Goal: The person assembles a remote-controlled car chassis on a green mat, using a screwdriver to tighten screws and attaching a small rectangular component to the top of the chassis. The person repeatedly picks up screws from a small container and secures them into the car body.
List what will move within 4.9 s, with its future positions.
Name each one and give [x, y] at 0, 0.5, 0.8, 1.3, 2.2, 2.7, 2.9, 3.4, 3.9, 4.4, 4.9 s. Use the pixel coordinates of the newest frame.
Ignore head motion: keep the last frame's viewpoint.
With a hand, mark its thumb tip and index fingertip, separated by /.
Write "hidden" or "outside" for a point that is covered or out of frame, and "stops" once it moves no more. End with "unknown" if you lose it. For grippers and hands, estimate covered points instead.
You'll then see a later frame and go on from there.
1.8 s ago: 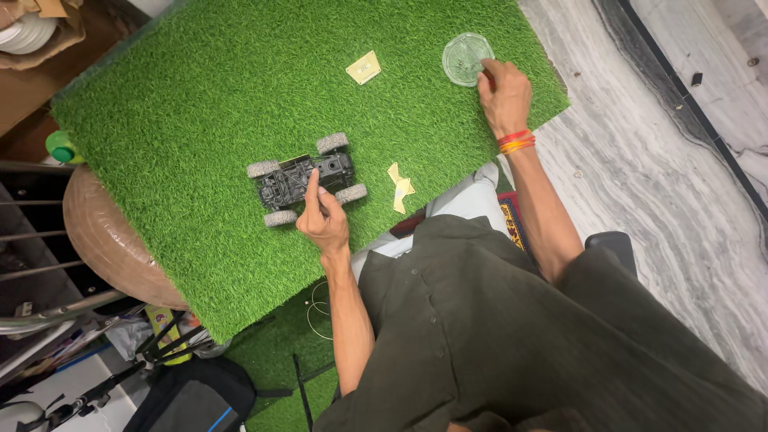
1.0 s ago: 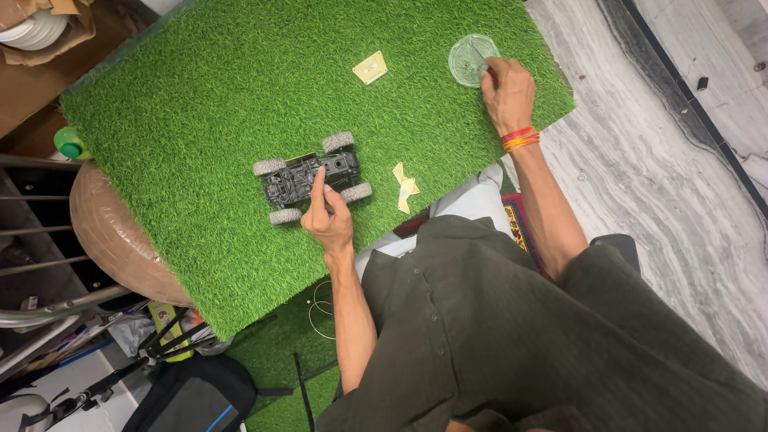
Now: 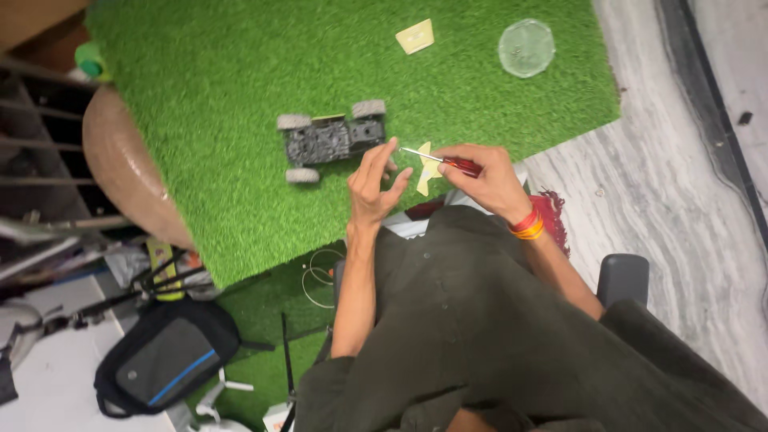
red-handled screwdriver: [449, 162] [430, 172] [410, 183] [397, 186] [409, 175] [401, 175] [414, 173] [431, 140] [380, 128] [372, 129] [354, 126]
black RC car chassis: [334, 140] [334, 140] [334, 140] [334, 140] [334, 140] [334, 140] [334, 140] [334, 140] [335, 138] [335, 136] [316, 142]
left hand: [404, 168]/[391, 142] [380, 161]/[375, 153] [358, 159]/[354, 152] [353, 167]/[350, 161] [362, 161]/[348, 142] [373, 161]/[361, 143] [376, 162]/[365, 139] [336, 156]/[327, 140] [363, 147]/[340, 122] [365, 146]/[348, 122] [359, 144]/[334, 130]
right hand: [444, 167]/[438, 153] [425, 178]/[418, 162] [408, 191]/[402, 172] [392, 192]/[386, 175] [404, 176]/[399, 168] [408, 180]/[412, 170] [411, 181]/[415, 164] [431, 145]/[455, 122] [374, 134]/[385, 109] [365, 134]/[370, 110] [328, 131]/[366, 122]

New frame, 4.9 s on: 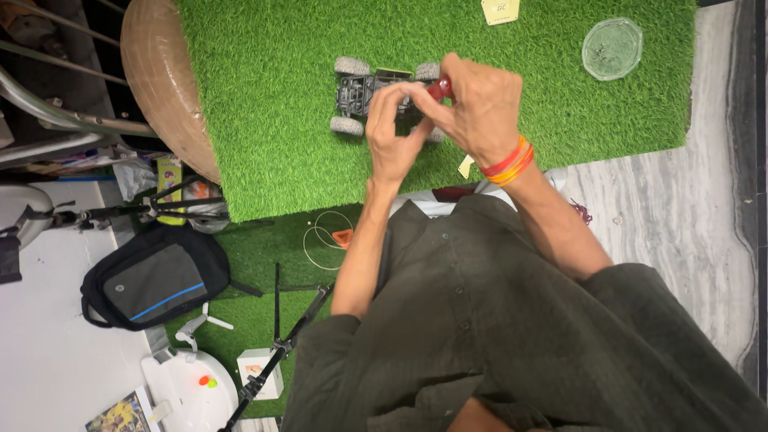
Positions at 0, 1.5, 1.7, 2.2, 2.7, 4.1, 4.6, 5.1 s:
red-handled screwdriver: [438, 90] [434, 95] [435, 96] [432, 96] [433, 93] [435, 100] [427, 105] [432, 107]
left hand: [427, 112]/[411, 89] [406, 97]/[420, 54] [428, 113]/[422, 75] [417, 92]/[414, 48] [428, 102]/[422, 57] [433, 109]/[419, 76] [433, 107]/[420, 76] [435, 106]/[413, 76]
right hand: [408, 87]/[451, 89] [418, 108]/[439, 85] [407, 100]/[441, 89] [432, 111]/[442, 93] [415, 110]/[442, 90] [440, 126]/[426, 103] [435, 121]/[449, 107] [441, 113]/[460, 108]

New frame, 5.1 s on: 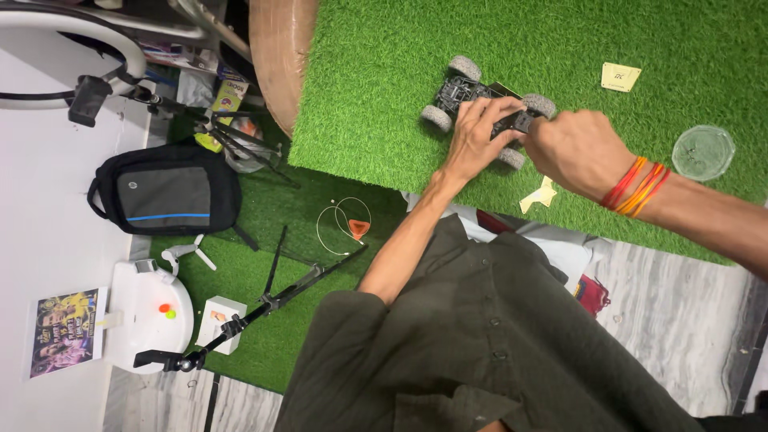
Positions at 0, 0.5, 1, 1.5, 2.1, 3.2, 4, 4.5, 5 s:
red-handled screwdriver: [527, 133] [523, 137] hidden hidden [701, 261] [691, 206] [692, 193] [703, 200] [626, 180]
left hand: [522, 136]/[517, 101] [520, 137]/[515, 102] [519, 139]/[517, 108] [509, 142]/[513, 117] [509, 135]/[519, 121] [506, 135]/[516, 125] [506, 132]/[519, 123] [502, 130]/[515, 120] [556, 152]/[565, 114]
right hand: [533, 141]/[552, 143] [543, 146]/[550, 145] [533, 139]/[545, 133] [758, 102]/[766, 113] [689, 261]/[735, 262] [692, 191]/[699, 193] [694, 178]/[701, 184] [705, 184]/[710, 190] [649, 189]/[634, 189]

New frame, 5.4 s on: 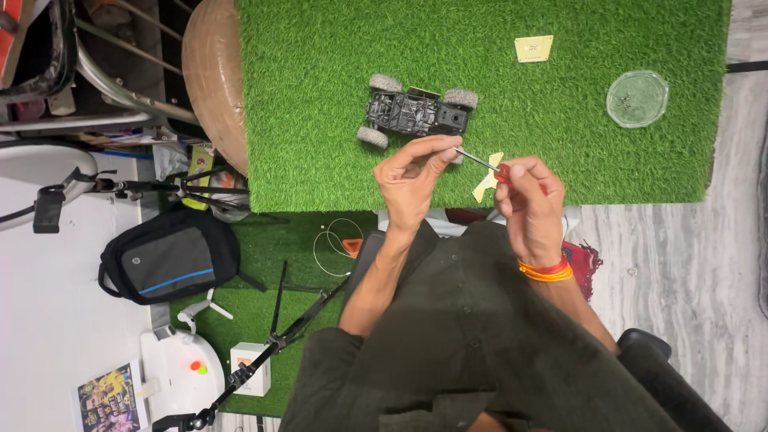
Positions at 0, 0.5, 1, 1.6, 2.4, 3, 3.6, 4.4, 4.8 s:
red-handled screwdriver: [499, 172] [511, 196] [496, 197] [538, 143] [475, 120] [468, 117] [467, 85] [460, 79] [452, 70]
left hand: [453, 151]/[449, 139] [430, 181]/[433, 157] [441, 194]/[438, 174] [458, 127]/[439, 101] [451, 134]/[436, 111] [452, 134]/[437, 110] [446, 126]/[430, 97] [448, 82]/[461, 64] [463, 82]/[450, 28]
right hand: [518, 166]/[508, 169] [504, 201]/[511, 185] [506, 191]/[501, 193] [532, 149]/[553, 134] [472, 124]/[487, 102] [465, 121]/[473, 98] [436, 85]/[474, 89] [460, 73]/[480, 60] [446, 85]/[455, 58]

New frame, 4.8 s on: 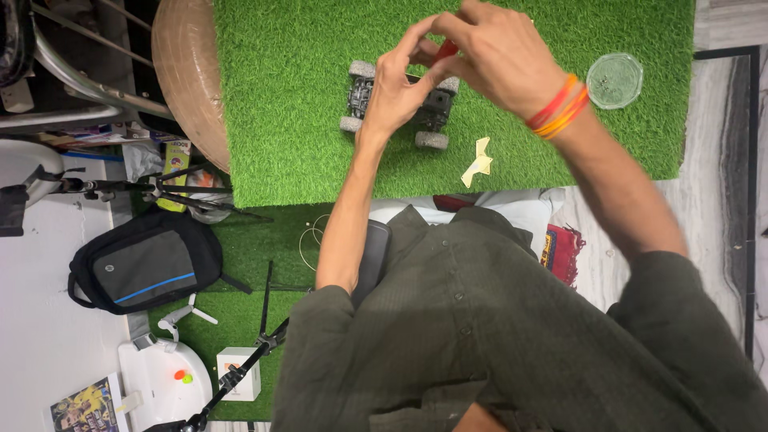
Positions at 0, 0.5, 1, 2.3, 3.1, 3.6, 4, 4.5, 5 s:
red-handled screwdriver: [445, 52] [450, 69] [450, 87] [448, 96] [450, 96] [456, 91] [449, 91] [457, 92] [444, 104]
left hand: [453, 67]/[443, 11] [425, 81]/[418, 65] [446, 112]/[427, 93] [451, 120]/[429, 93] stops
right hand: [439, 66]/[449, 40] [449, 60]/[476, 53] [451, 85]/[480, 79] [457, 98]/[480, 98] [469, 94]/[490, 75] [454, 98]/[459, 76] [458, 94]/[468, 86] [472, 105]/[477, 84] [462, 107]/[471, 87]

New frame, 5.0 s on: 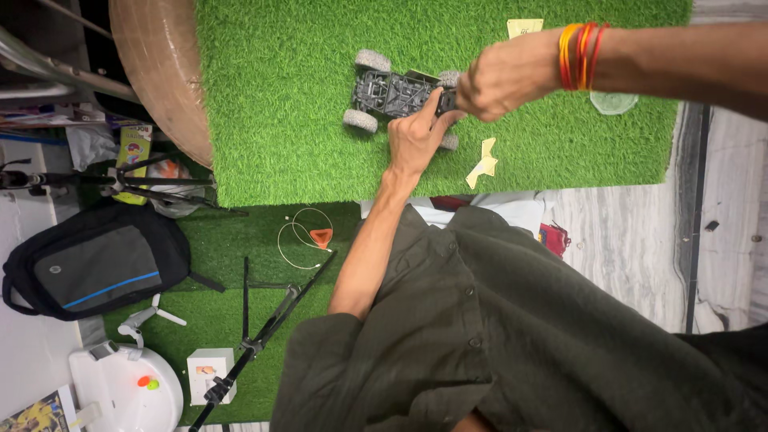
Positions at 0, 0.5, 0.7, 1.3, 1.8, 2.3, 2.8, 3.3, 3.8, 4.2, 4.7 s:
red-handled screwdriver: [460, 92] [455, 82] [458, 89] hidden hidden hidden [538, 138] [532, 161] [525, 167] stops
trapezoid brass plate: [524, 28] [524, 28] [524, 28] [524, 28] [524, 28] [533, 54] [558, 62] stops
rectangular brass plate: [422, 76] [422, 76] [422, 76] [422, 76] [422, 76] [422, 76] [427, 75] [425, 86] [425, 88] [426, 90] [417, 96]
left hand: [461, 115]/[440, 86] [462, 117]/[443, 90] [461, 116]/[442, 91] [459, 116]/[442, 90] [445, 118]/[441, 96] [420, 88]/[411, 63] [439, 77]/[437, 63] [424, 104]/[425, 95] [426, 103]/[423, 69] [449, 112]/[417, 75] [411, 120]/[447, 72]
right hand: [478, 98]/[489, 77] [481, 92]/[474, 74] [487, 100]/[481, 90] [483, 84]/[491, 71] [535, 46]/[552, 27] [521, 68]/[541, 45] [527, 133]/[540, 115] [523, 152]/[530, 138] [515, 156]/[520, 144] stops

